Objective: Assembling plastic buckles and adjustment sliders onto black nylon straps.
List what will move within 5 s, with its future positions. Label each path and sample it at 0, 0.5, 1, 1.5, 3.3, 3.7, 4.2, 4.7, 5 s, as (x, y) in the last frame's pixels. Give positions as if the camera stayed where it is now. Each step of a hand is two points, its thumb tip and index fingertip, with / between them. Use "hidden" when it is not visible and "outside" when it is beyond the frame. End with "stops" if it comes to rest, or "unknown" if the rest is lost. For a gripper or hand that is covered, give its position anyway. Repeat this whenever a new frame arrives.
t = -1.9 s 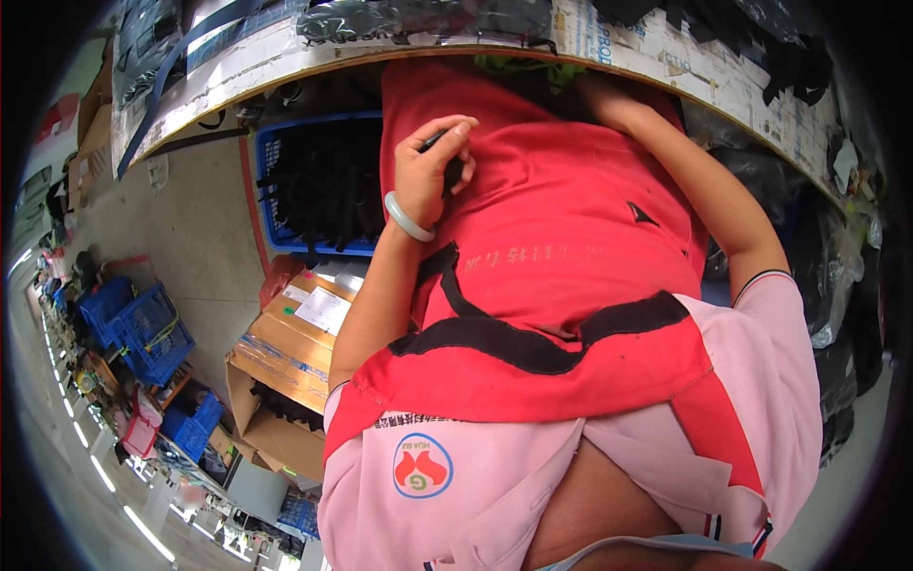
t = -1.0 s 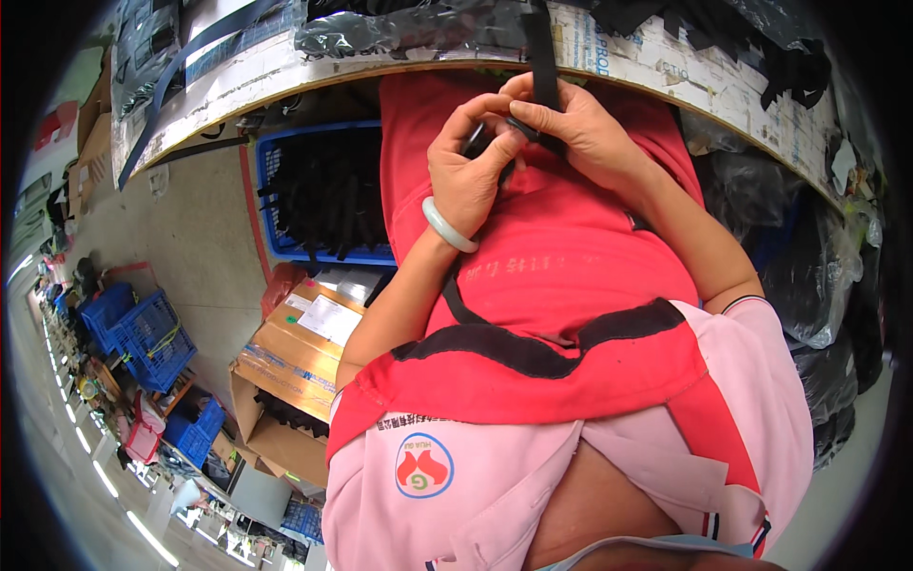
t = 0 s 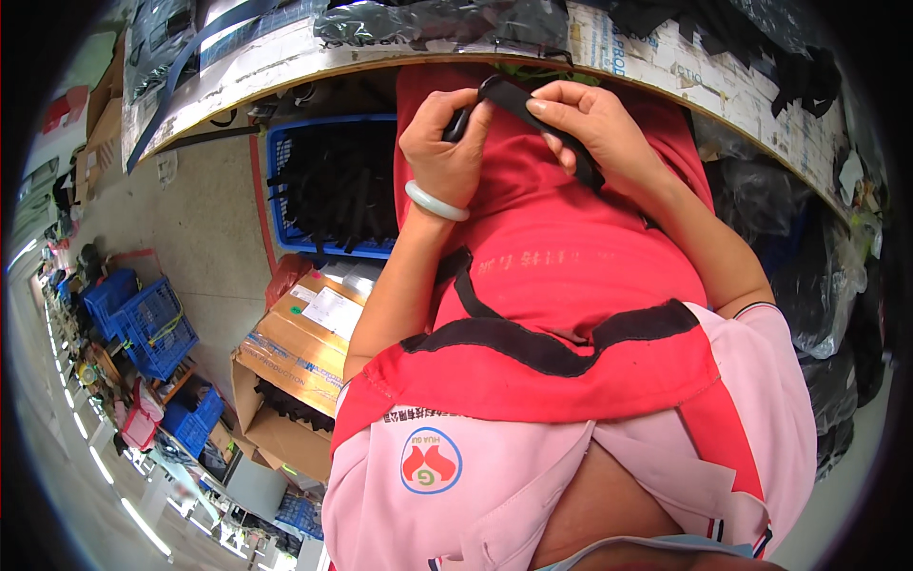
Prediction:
handful of black plastic buckles: (455, 126) (454, 128) (465, 129) (480, 152) (389, 124) (434, 134) (519, 191) (511, 179) (503, 168)
black plastic buckle: hidden hidden hidden hidden hidden hidden (566, 134) (545, 139) (532, 123)
left hand: (485, 104)/(478, 98) (486, 109)/(478, 105) (488, 107)/(480, 102) (489, 107)/(499, 104) (411, 109)/(409, 110) (469, 120)/(454, 79) (558, 172)/(553, 121) (533, 134)/(538, 147) (510, 114)/(526, 133)
right hand: (536, 102)/(533, 118) (524, 96)/(524, 108) (521, 90)/(525, 104) (514, 108)/(517, 103) (700, 135)/(698, 133) (700, 146)/(696, 144) (578, 126)/(572, 133) (633, 71)/(631, 59) (647, 49)/(642, 34)

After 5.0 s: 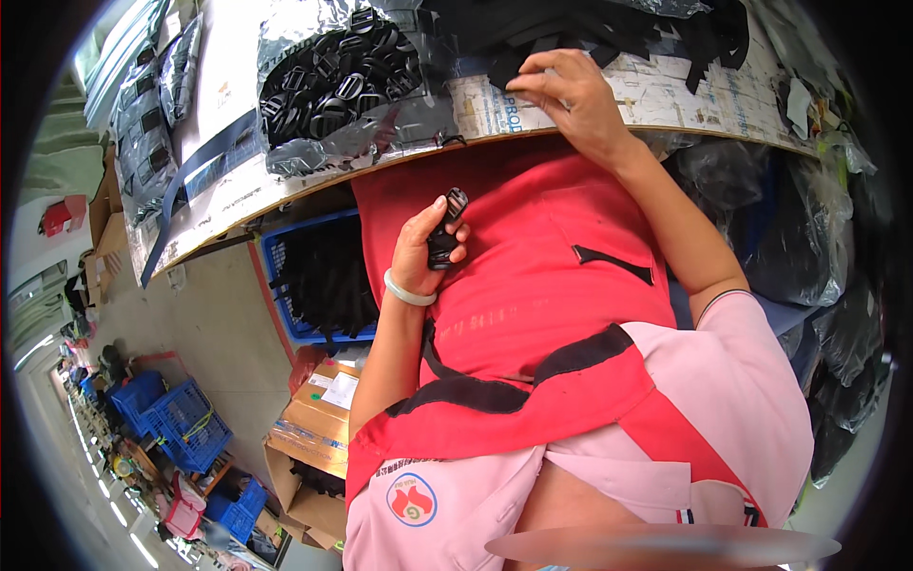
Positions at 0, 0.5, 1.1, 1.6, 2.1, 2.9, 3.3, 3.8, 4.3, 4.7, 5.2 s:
handful of black plastic buckles: (441, 248) (450, 222) (434, 212) (439, 218) (448, 239) (443, 224) (436, 247) (349, 330) (394, 261) (405, 252) (445, 245)
black plastic buckle: (455, 201) (465, 177) (449, 174) (454, 178) (456, 189) (455, 184) (452, 219) (379, 308) hidden hidden hidden
black nylon strap: (511, 69) (525, 220) (509, 209) (515, 212) (506, 217) (477, 202) (463, 235) (402, 264) hidden hidden hidden
black plastic buckle: hidden hidden hidden hidden hidden hidden hidden hidden hidden (428, 220) (459, 209)
left hand: (434, 200)/(452, 212) (467, 197)/(473, 182) (461, 197)/(454, 183) (461, 199)/(453, 185) (455, 201)/(459, 189) (454, 194)/(454, 183) (445, 219)/(447, 207) (366, 312)/(370, 304) (408, 235)/(405, 217) (428, 233)/(429, 223) (453, 210)/(458, 208)
right hand: (530, 95)/(520, 83) (486, 178)/(485, 196) (467, 165)/(464, 177) (471, 174)/(471, 193) (469, 180)/(459, 184) (474, 189)/(482, 179) (464, 206)/(467, 218) (428, 210)/(438, 216) (416, 266)/(419, 262) (442, 238)/(450, 238) (513, 19)/outside

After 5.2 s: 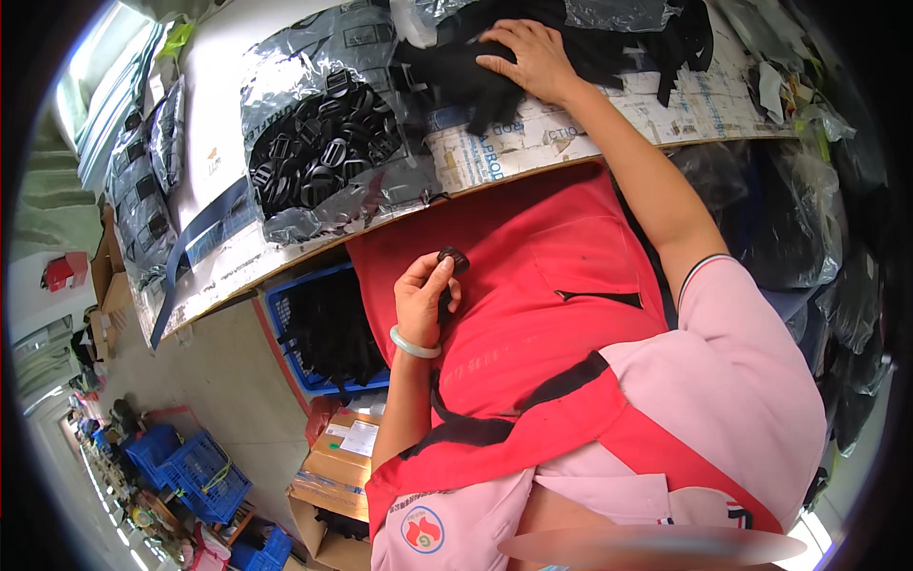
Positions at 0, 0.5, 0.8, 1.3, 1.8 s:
handful of black plastic buckles: (444, 295) (443, 300) (446, 306) (439, 297) (422, 303)
black plastic buckle: (454, 260) (452, 261) (455, 261) (448, 258) (426, 259)
pile of black nylon straps: (549, 57) (555, 91) stops
left hand: (448, 262)/(453, 259) (444, 263)/(452, 261) (449, 265)/(456, 265) (438, 265)/(446, 266) (423, 266)/(428, 264)
right hand: (484, 64)/(489, 40) (496, 105)/(495, 81) (457, 120)/(449, 102) (454, 128)/(450, 119) (423, 192)/(411, 193)

